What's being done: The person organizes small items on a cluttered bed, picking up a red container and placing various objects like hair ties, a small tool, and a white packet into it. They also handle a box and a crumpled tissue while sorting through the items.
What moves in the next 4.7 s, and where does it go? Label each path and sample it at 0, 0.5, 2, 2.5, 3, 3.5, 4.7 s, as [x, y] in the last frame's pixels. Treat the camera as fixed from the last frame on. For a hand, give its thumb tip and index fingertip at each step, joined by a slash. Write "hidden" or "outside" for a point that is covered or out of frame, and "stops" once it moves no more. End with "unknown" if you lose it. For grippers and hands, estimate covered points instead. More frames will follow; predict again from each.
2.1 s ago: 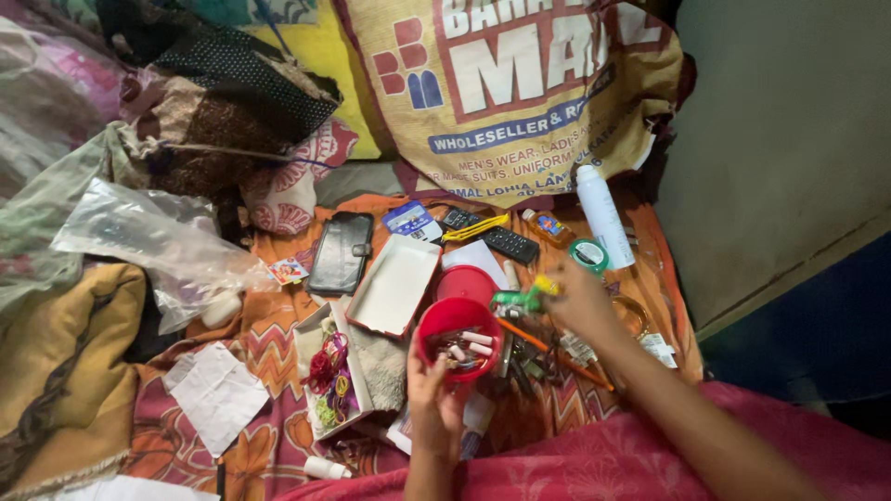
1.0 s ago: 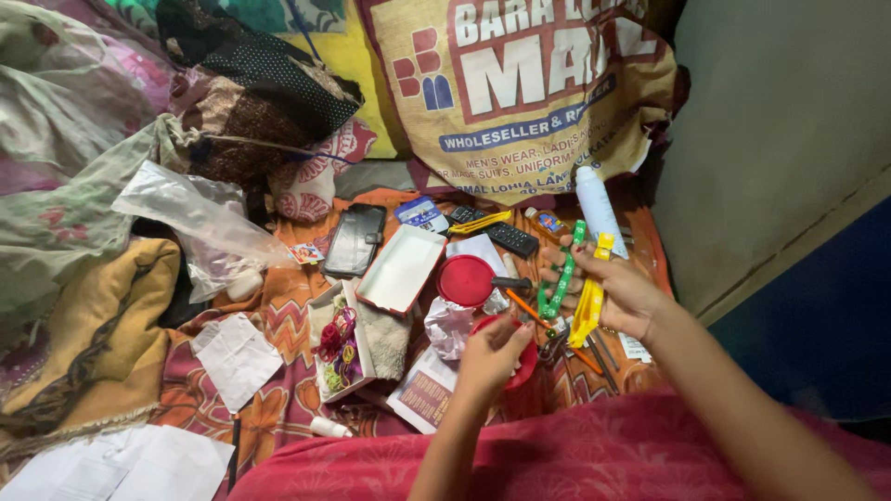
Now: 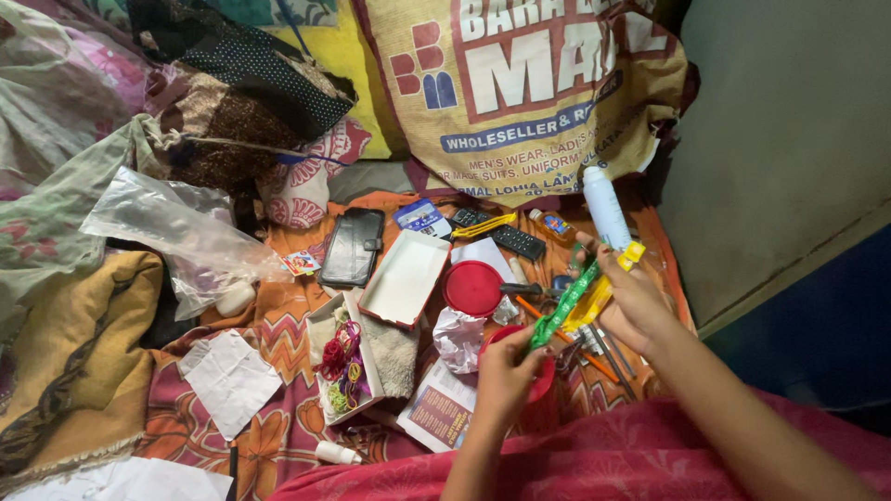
green printed strap: [564, 305] [562, 302] [475, 302] [472, 332] [519, 330] [526, 335] [540, 340]
yellow printed strap: [600, 292] [594, 302] [539, 344] [563, 337] [575, 339] stops
left hand: [548, 352]/[546, 323] [529, 347]/[528, 322] [450, 310]/[490, 295] [463, 312]/[478, 302] [499, 324]/[512, 334] [529, 351]/[517, 311] [524, 347]/[530, 339]
right hand: [601, 247]/[580, 238] [616, 253]/[595, 264] [508, 372]/[506, 359] [536, 345]/[518, 337] [542, 357]/[538, 326] [549, 345]/[538, 318] [543, 350]/[533, 331]

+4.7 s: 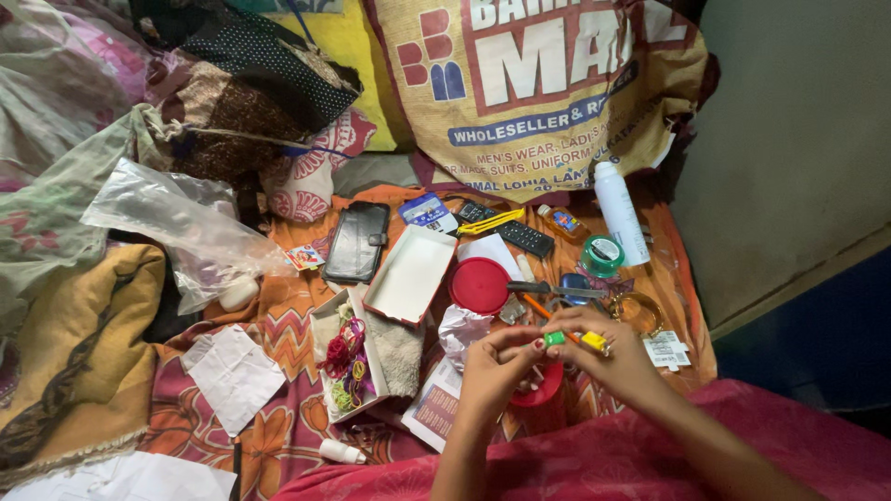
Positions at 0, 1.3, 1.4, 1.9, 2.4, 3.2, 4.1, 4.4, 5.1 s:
green printed strap: [553, 340] [553, 333] [556, 330] [554, 340] [561, 333] [563, 328] [567, 326] [558, 311] [561, 313]
yellow printed strap: [594, 342] [606, 329] [607, 328] [595, 339] [600, 333] [604, 331] [594, 336] [594, 329] [600, 332]
left hand: [536, 346]/[541, 337] [528, 344]/[536, 344] [530, 345]/[539, 344] [535, 349]/[541, 354] [536, 348]/[546, 352] [532, 352]/[537, 325] [531, 343]/[521, 309] [561, 368]/[546, 313] [545, 339]/[549, 333]
right hand: [556, 350]/[546, 330] [566, 341]/[556, 326] [564, 340]/[554, 326] [555, 353]/[546, 339] [557, 349]/[550, 336] [560, 340]/[551, 327] [552, 349]/[545, 332] [553, 341]/[550, 340] [559, 326]/[555, 308]

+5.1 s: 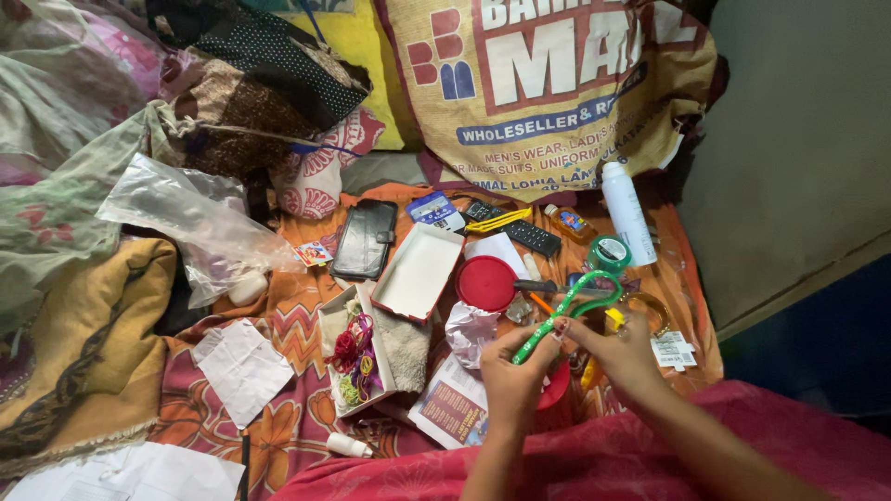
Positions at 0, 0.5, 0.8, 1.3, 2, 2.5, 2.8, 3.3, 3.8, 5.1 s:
green printed strap: [568, 312] [547, 300] [549, 322] [541, 329] [538, 323] [543, 316] [548, 315] [548, 317] [545, 329] [524, 360]
yellow printed strap: [607, 331] [602, 329] [609, 327] [604, 327] [614, 324] [618, 317] [626, 315] [626, 330] [599, 368] [533, 361]
left hand: [552, 337]/[556, 331] [535, 328]/[545, 328] [552, 348]/[551, 340] [552, 342]/[551, 324] [522, 315]/[529, 321] [521, 317]/[522, 309] [513, 317]/[523, 309] [503, 318]/[514, 318] [511, 333]/[518, 314] [514, 362]/[511, 321]
right hand: [566, 324]/[562, 307] [559, 339]/[555, 316] [570, 335]/[557, 313] [569, 348]/[561, 280] [575, 303]/[560, 296] [590, 291]/[584, 285] [572, 322]/[568, 283] [586, 316]/[580, 302] [572, 314]/[563, 311] [541, 367]/[524, 351]

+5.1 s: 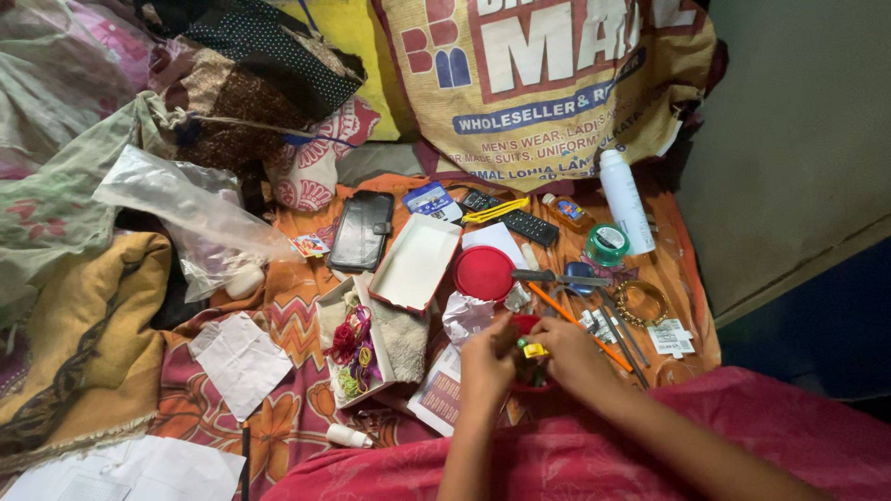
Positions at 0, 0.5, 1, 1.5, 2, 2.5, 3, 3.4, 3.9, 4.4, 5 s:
yellow printed strap: [535, 351] [533, 327] [524, 349] [537, 380] [549, 357] [549, 357] [549, 357] hidden hidden hidden hidden
folded yellow strap: [496, 210] [496, 210] [496, 210] [496, 210] [496, 210] [490, 213] [534, 328] [535, 327] [556, 326] [556, 341] [537, 337]
beige thread spool: [530, 256] [530, 256] [530, 256] [530, 256] [530, 256] [530, 256] [530, 256] [530, 256] [530, 256] [533, 250] [530, 286]
left hand: [516, 353]/[511, 312] [505, 354]/[487, 299] [504, 352]/[484, 302] [514, 341]/[496, 318] [504, 328]/[501, 314] [495, 328]/[496, 308] [512, 328]/[516, 313] [507, 340]/[512, 321] [518, 363]/[531, 312] [565, 365]/[556, 321] [538, 348]/[527, 337]
right hand: [542, 357]/[525, 341] [525, 344]/[514, 304] [522, 330]/[510, 307] [540, 362]/[518, 349] [515, 231]/[483, 204] [524, 221]/[517, 209] [555, 334]/[545, 325] [525, 353]/[526, 349] [533, 257]/[527, 250] [531, 254]/[527, 237] [551, 350]/[550, 305]

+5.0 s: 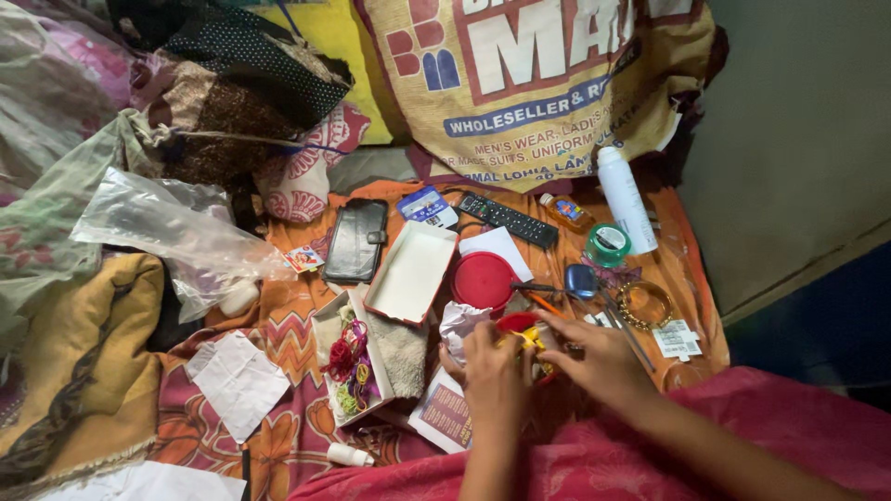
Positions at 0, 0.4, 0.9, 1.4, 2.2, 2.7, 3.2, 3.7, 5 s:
folded yellow strap: [530, 342] [517, 335] [503, 361] stops
beige thread spool: [521, 293] [519, 323] [516, 364] stops
small silver foil packet: [519, 302] [519, 302] [513, 302] [556, 283] [554, 326] [542, 268] stops
grey cord with beads: hidden hidden hidden hidden hidden [584, 327] [567, 291] [557, 285] [526, 317]
orange pencil: [550, 308] [550, 308] [550, 308] [550, 308] [550, 308] [550, 308] [550, 308] [547, 387] [545, 413]
left hand: [532, 354]/[520, 343] [494, 352]/[485, 317] [497, 354]/[486, 316] [504, 350]/[489, 317] [536, 346]/[536, 337] [489, 350]/[482, 329] [485, 345]/[471, 322] [510, 336]/[477, 287] [506, 335]/[505, 307]
right hand: [545, 355]/[542, 309] [512, 364]/[512, 351] [527, 301]/[511, 286] [564, 290]/[559, 284] [554, 335]/[549, 338] [571, 344]/[565, 315] [581, 286]/[575, 298] [586, 234]/[557, 259] [537, 295]/[507, 283]

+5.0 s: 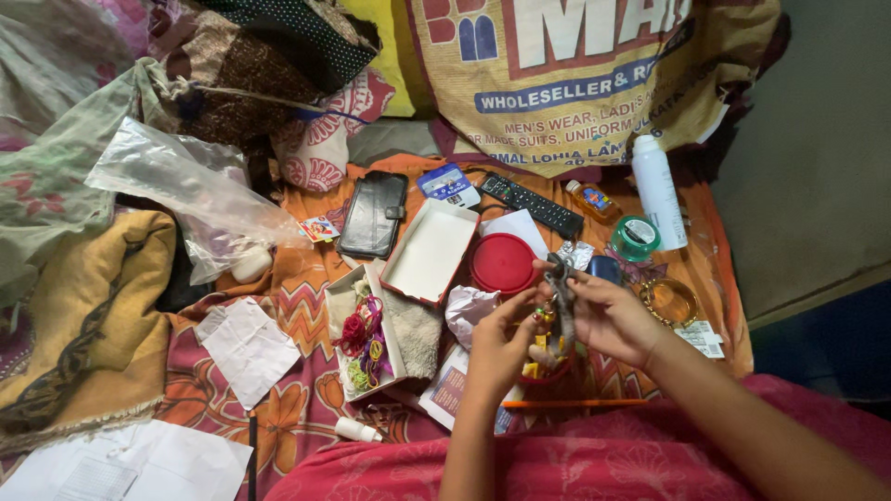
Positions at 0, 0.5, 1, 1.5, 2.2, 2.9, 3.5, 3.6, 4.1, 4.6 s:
red round container: [543, 354] [543, 354] [543, 354] [543, 354] [543, 354] [541, 340] [546, 340] [545, 342] [532, 270] [407, 280]
grey cord with beads: [558, 303] [566, 299] [522, 337] [517, 334] [532, 332] stops
left hand: [535, 320]/[535, 292] [540, 315]/[541, 292] [500, 326]/[498, 303] [511, 327]/[504, 324] [532, 356]/[509, 350] [555, 366]/[521, 332] [503, 344]/[518, 318] [506, 342]/[520, 318] [513, 276]/[478, 266] [385, 286]/[413, 273]
right hand: [572, 282]/[539, 268] [571, 301]/[549, 262] [547, 341]/[526, 312] [534, 345]/[531, 322] [552, 326]/[540, 304] [539, 341]/[540, 318] [542, 355]/[533, 298] [533, 371]/[532, 297] [541, 321]/[526, 211] [541, 379]/[537, 355]

